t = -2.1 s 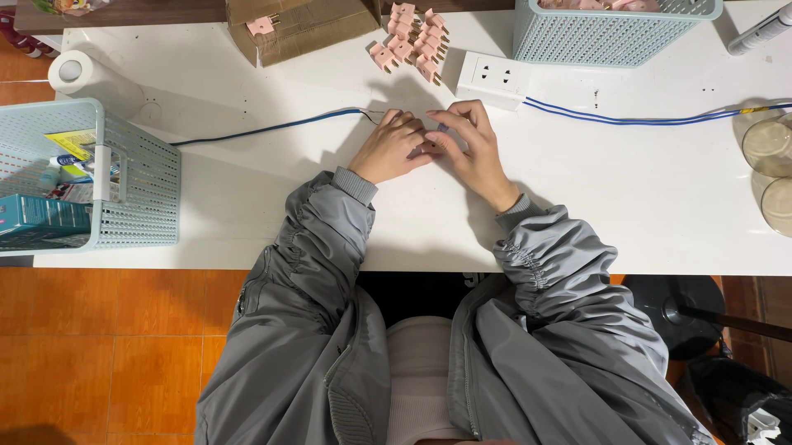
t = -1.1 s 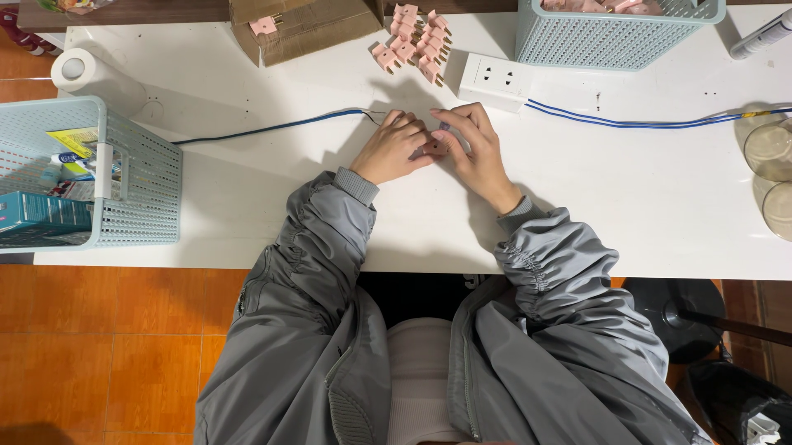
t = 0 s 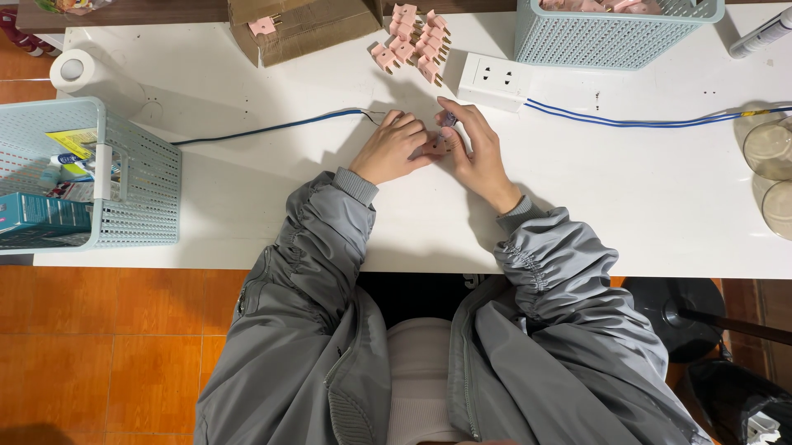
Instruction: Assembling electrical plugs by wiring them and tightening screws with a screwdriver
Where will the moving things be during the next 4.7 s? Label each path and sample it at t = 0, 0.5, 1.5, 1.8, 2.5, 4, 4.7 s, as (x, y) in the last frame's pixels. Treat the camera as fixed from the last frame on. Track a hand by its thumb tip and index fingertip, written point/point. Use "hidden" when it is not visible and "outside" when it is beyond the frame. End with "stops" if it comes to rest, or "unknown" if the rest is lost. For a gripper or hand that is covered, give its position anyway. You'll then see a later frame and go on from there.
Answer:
small clear-handled screwdriver: (448, 121) (449, 120) (448, 122) (444, 127) (449, 122) (483, 127) (463, 159)
pink plug body with brass pins: (434, 147) (434, 147) (436, 147) (432, 148) (435, 147) (426, 130) (387, 95)
pink plug cover: (436, 145) (436, 145) (437, 144) (437, 144) (436, 144) (428, 126) (387, 95)
left hand: (435, 158)/(425, 145) (436, 158)/(424, 146) (435, 157)/(425, 146) (437, 156)/(426, 145) (435, 158)/(428, 144) (422, 116)/(428, 102) (369, 85)/(373, 75)
right hand: (445, 127)/(440, 99) (449, 126)/(442, 97) (444, 127)/(439, 104) (438, 130)/(436, 108) (441, 128)/(441, 99) (463, 118)/(461, 112) (436, 162)/(428, 155)

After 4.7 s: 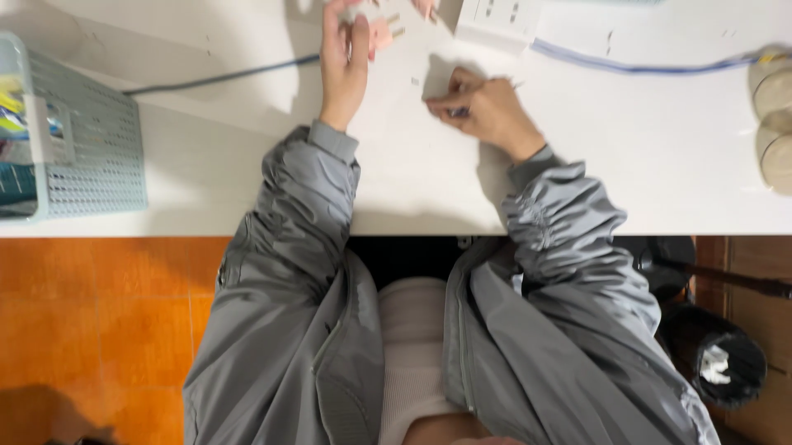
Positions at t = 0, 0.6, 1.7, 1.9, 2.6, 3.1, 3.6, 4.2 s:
small clear-handled screwdriver: (463, 111) (439, 94) (455, 102) (454, 100) (483, 79) (466, 54) (465, 51) (482, 42)
pink plug body with brass pins: (380, 33) (375, 30) (425, 105) stops
pink plug cover: (380, 32) (370, 28) (425, 103) (424, 104) (457, 71) stops
left hand: (359, 19)/(363, 7) (354, 16)/(356, 4) (414, 66)/(418, 61) (423, 89)/(421, 64) (429, 115)/(427, 101) stops
right hand: (433, 114)/(425, 106) (419, 87)/(408, 70) (430, 119)/(431, 94) (428, 121)/(430, 95) (464, 88)/(460, 60) (469, 60)/(458, 31) (460, 57)/(457, 30) (466, 52)/(478, 23)

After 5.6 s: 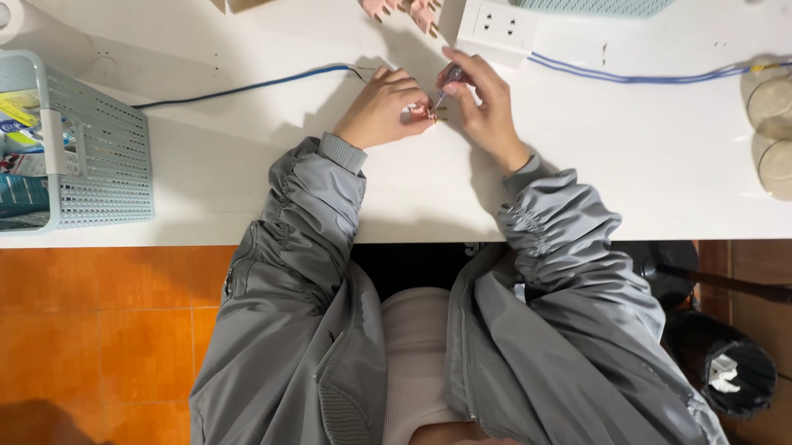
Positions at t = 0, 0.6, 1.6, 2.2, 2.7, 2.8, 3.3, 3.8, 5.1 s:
small clear-handled screwdriver: (449, 82) (439, 91) (447, 83) (526, 25) (482, 77) (481, 76) (523, 40) (514, 52) (454, 94)
blue wire with stripped ends: (251, 85) (251, 85) (251, 85) (251, 85) (251, 85) (251, 85) (259, 88) (277, 93) (303, 103)
left hand: (433, 123)/(423, 114) (426, 120)/(415, 112) (432, 119)/(417, 110) (395, 76)/(389, 65) (395, 79)/(391, 51) (383, 70)/(376, 49) (350, 66)/(344, 71) (380, 72)/(376, 81) (416, 94)/(414, 97)
right hand: (447, 82)/(445, 52) (429, 97)/(425, 68) (442, 91)/(442, 47) (520, 32)/(523, 8) (452, 88)/(460, 74) (454, 83)/(464, 65) (509, 35)/(506, 26) (503, 44)/(494, 38) (433, 93)/(434, 88)

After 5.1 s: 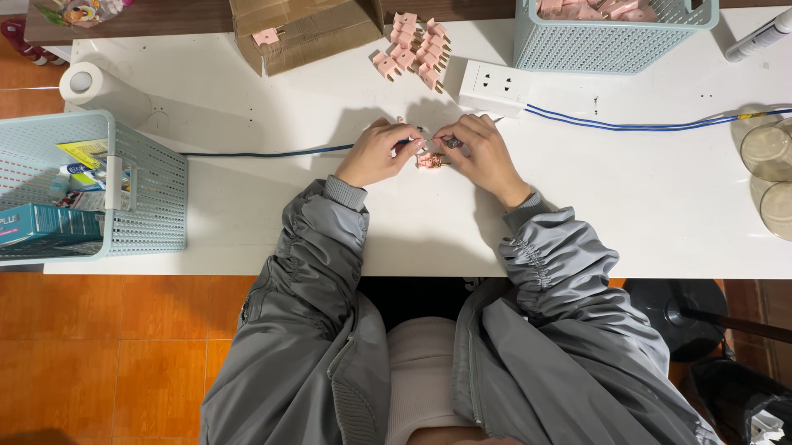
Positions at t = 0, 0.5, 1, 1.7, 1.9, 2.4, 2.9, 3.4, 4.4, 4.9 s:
left hand: (422, 141)/(420, 144) (421, 140)/(417, 146) (421, 141)/(415, 151) (420, 143)/(415, 151) (418, 141)/(412, 150) (422, 162)/(417, 154) (419, 159)/(422, 152) (422, 150)/(424, 150) (429, 149)/(429, 143) (428, 145)/(427, 151)
right hand: (436, 141)/(438, 136) (436, 140)/(439, 135) (436, 141)/(439, 138) (435, 141)/(436, 139) (434, 141)/(437, 138) (441, 156)/(445, 144) (439, 159)/(447, 152) (437, 158)/(441, 149) (439, 147)/(435, 142) (440, 147)/(435, 142)

